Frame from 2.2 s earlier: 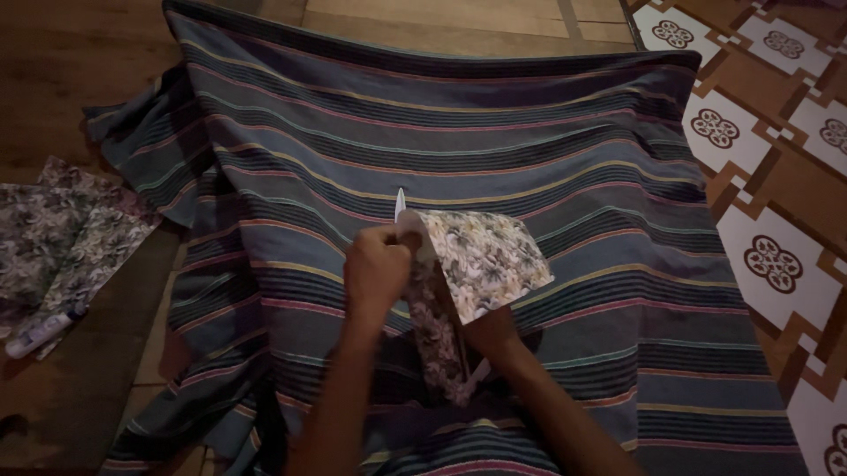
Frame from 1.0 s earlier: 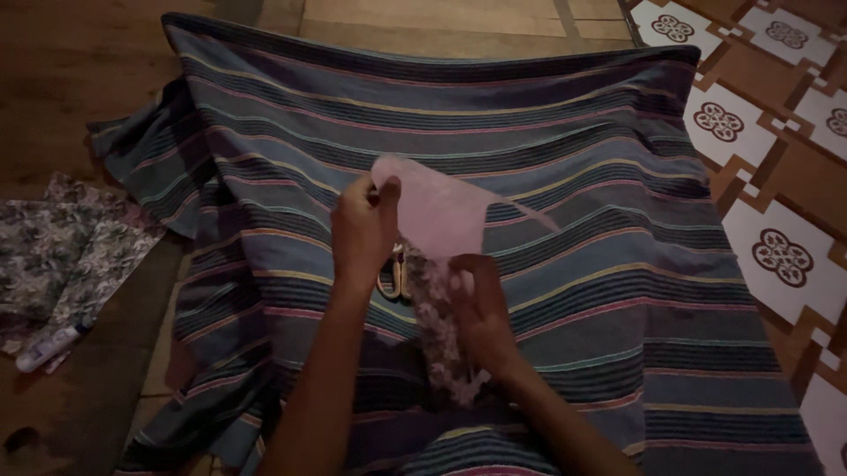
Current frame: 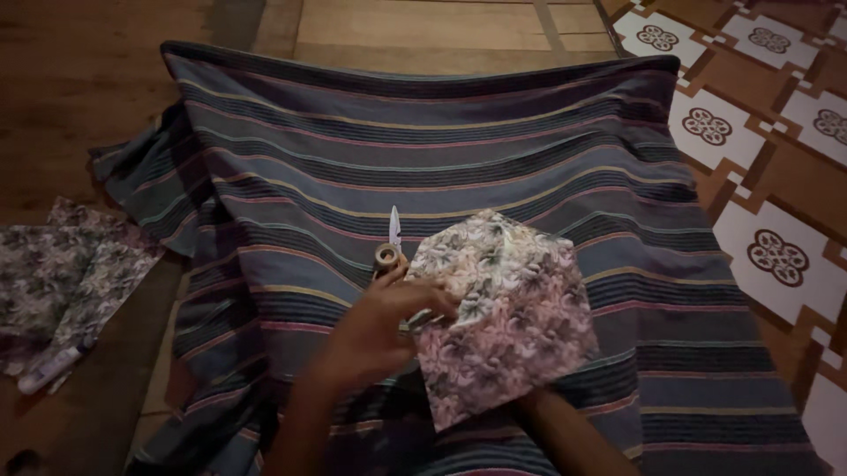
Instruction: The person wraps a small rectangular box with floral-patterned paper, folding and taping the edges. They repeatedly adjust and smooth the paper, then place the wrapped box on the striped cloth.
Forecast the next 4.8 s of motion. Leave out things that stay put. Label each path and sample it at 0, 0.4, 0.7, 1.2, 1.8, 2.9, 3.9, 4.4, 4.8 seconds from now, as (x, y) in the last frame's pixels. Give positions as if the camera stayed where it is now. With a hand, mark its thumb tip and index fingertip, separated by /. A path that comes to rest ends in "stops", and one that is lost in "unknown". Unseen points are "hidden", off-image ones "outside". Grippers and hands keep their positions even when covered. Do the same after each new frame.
phone box partly wrapped in floral paper: (500, 315) (499, 326) (490, 337) (511, 310) (483, 302) (452, 279) (462, 291) (470, 288) (467, 276)
left hand: (427, 342)/(453, 318) (414, 307)/(439, 303) (451, 227)/(450, 208) (459, 257)/(448, 207) (435, 253)/(433, 231) (392, 252)/(417, 254) (411, 245)/(415, 235) (448, 254)/(408, 216) (478, 258)/(426, 218)
right hand: (448, 333)/(467, 290) (454, 337)/(468, 296) (465, 340)/(476, 302) (471, 310)/(484, 278) (474, 304)/(486, 275) (564, 265)/(501, 252) (541, 263)/(495, 267) (543, 270)/(507, 268) (527, 264)/(490, 253)

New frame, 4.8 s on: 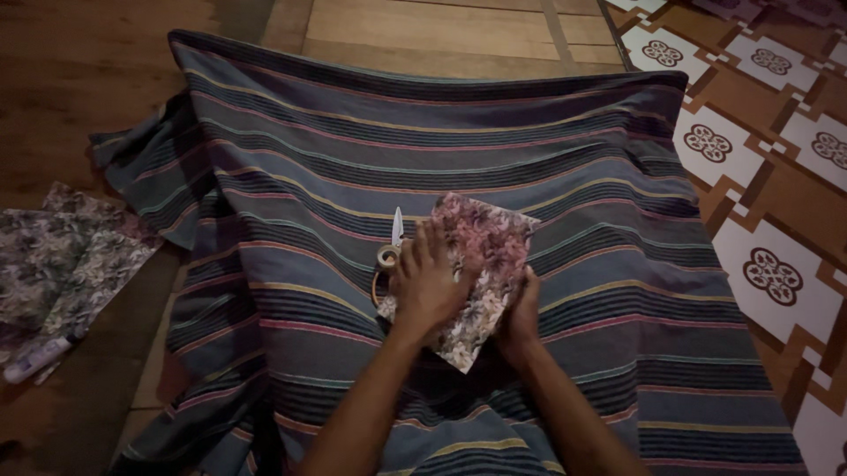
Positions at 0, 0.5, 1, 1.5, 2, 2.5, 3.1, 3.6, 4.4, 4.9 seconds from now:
phone box partly wrapped in floral paper: (470, 278) (480, 269) (483, 271) (507, 272) (511, 341) (539, 363) (477, 393) (488, 391) (492, 389) (485, 377)
left hand: (482, 260)/(431, 218) (501, 263)/(468, 210) (495, 273)/(481, 229) (419, 295)/(401, 280) (394, 370)/(411, 315) (494, 396)/(491, 278) (425, 394)/(498, 317) (448, 357)/(522, 306) (461, 342)/(516, 284) (449, 323)/(489, 291)
right hand: (530, 268)/(493, 256) (533, 275)/(501, 260) (509, 289)/(505, 294) (551, 321)/(542, 310) (569, 366)/(560, 340) (602, 363)/(579, 333) (712, 417)/(679, 361) (529, 336)/(495, 297) (514, 311)/(494, 293) (488, 272)/(507, 271)

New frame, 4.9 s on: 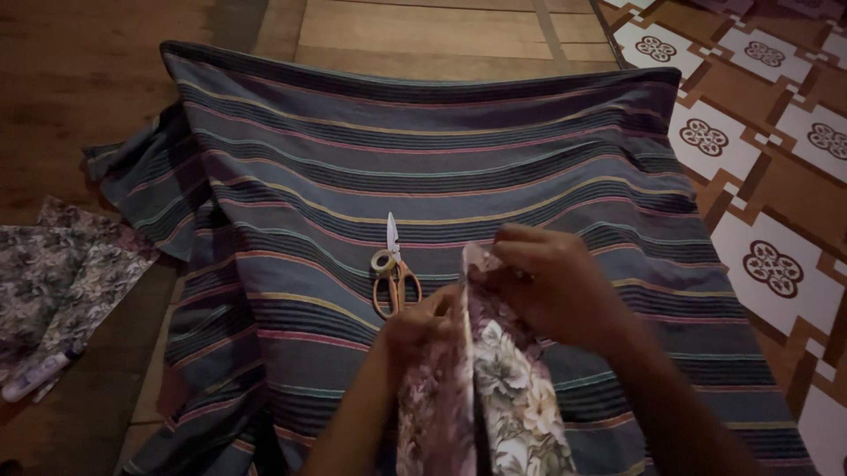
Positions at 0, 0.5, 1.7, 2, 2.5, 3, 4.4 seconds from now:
phone box partly wrapped in floral paper: (483, 383) (486, 385) (474, 356) (472, 353) (477, 370) (470, 382) (471, 257)
left hand: (446, 329)/(486, 296) (433, 331)/(473, 301) (426, 253)/(443, 244) (425, 200)/(451, 210) (427, 284)/(439, 259) (459, 248)/(470, 264) (407, 252)/(414, 253)
right hand: (482, 278)/(501, 277) (492, 284)/(484, 279) (454, 240)/(456, 234) (455, 239)/(461, 235) (459, 260)/(459, 255) (457, 267)/(462, 260) (498, 308)/(534, 246)

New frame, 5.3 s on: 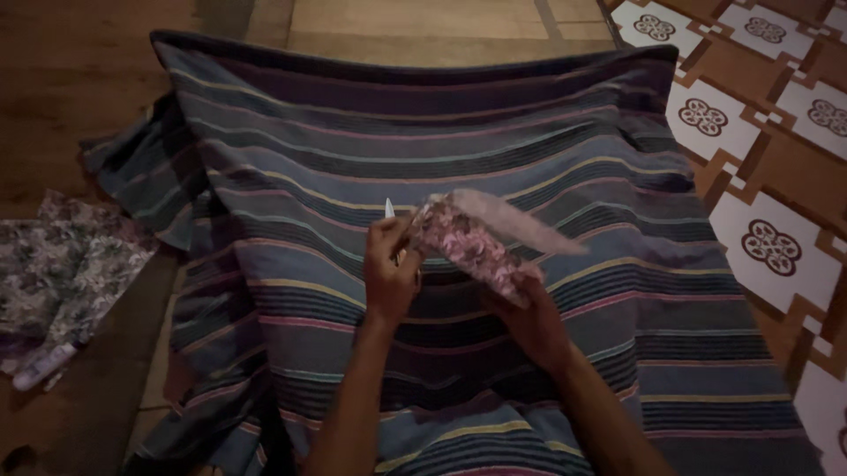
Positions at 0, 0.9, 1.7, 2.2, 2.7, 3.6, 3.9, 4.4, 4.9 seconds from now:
phone box partly wrapped in floral paper: (476, 249) (485, 251) (454, 257) (449, 299) (455, 288) (461, 299) (465, 310) (473, 313) (471, 316)
left hand: (423, 243)/(413, 214) (438, 229)/(426, 211) (382, 203)/(390, 217) (406, 219)/(421, 218) (408, 214)/(417, 224) (414, 226)/(421, 252) (414, 252)/(427, 246) (431, 252)/(439, 250) (437, 255)/(443, 244)
right hand: (530, 281)/(506, 264) (523, 278)/(497, 271) (478, 306)/(519, 262) (493, 279)/(505, 261) (505, 244)/(503, 206) (495, 261)/(490, 259) (496, 264)/(489, 258) (513, 267)/(498, 263) (492, 281)/(491, 268)

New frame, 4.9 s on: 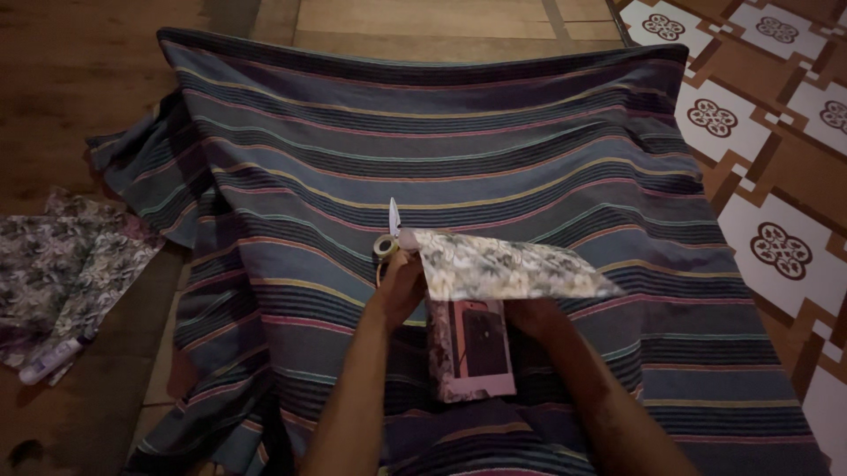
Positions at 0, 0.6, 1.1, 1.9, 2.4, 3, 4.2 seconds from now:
phone box partly wrapped in floral paper: (474, 317) (467, 306) (457, 292) (472, 302) (469, 295) (451, 259) (448, 263)
left hand: (439, 256)/(445, 244) (432, 245)/(435, 243) (424, 240)/(427, 237) (427, 240)/(433, 239) (413, 262)/(416, 263) (432, 243)/(420, 238) (448, 277)/(419, 250)
right hand: (495, 281)/(494, 268) (496, 258)/(489, 258) (488, 262)/(474, 258) (506, 262)/(506, 249) (502, 264)/(508, 247) (498, 264)/(543, 227) (499, 211)/(502, 206)

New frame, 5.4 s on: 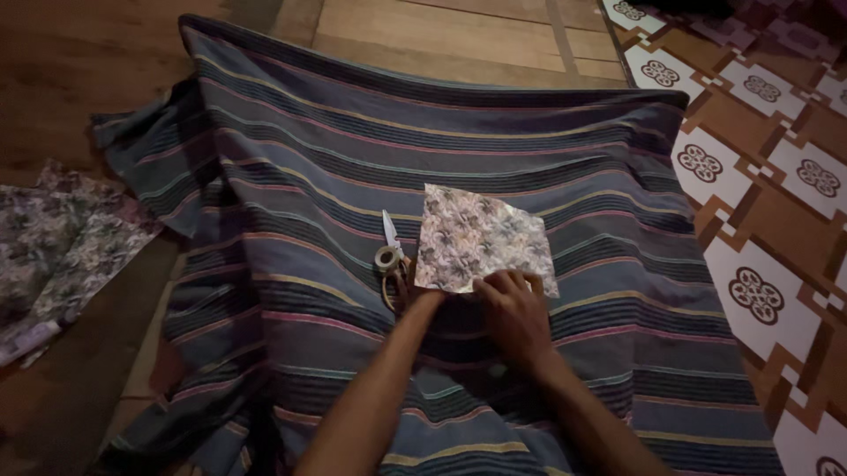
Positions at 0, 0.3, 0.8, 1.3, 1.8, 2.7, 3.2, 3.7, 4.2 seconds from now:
phone box partly wrapped in floral paper: (479, 246) (477, 251) (479, 253) (475, 244) (471, 233) (475, 228) (475, 237) (471, 254) (480, 297)
left hand: (461, 261)/(449, 241) (454, 257)/(441, 242) (458, 288)/(450, 250) (446, 279)/(458, 260) (444, 266)/(457, 248) (446, 263)/(458, 243) (449, 261)/(462, 246) (463, 290)/(463, 262) (465, 328)/(474, 309)
right hand: (484, 298)/(475, 282) (472, 300)/(471, 289) (476, 309)/(467, 291) (482, 305)/(483, 265) (489, 281)/(482, 260) (483, 278)/(487, 254) (494, 280)/(500, 253) (498, 299)/(497, 265) (499, 354)/(505, 316)

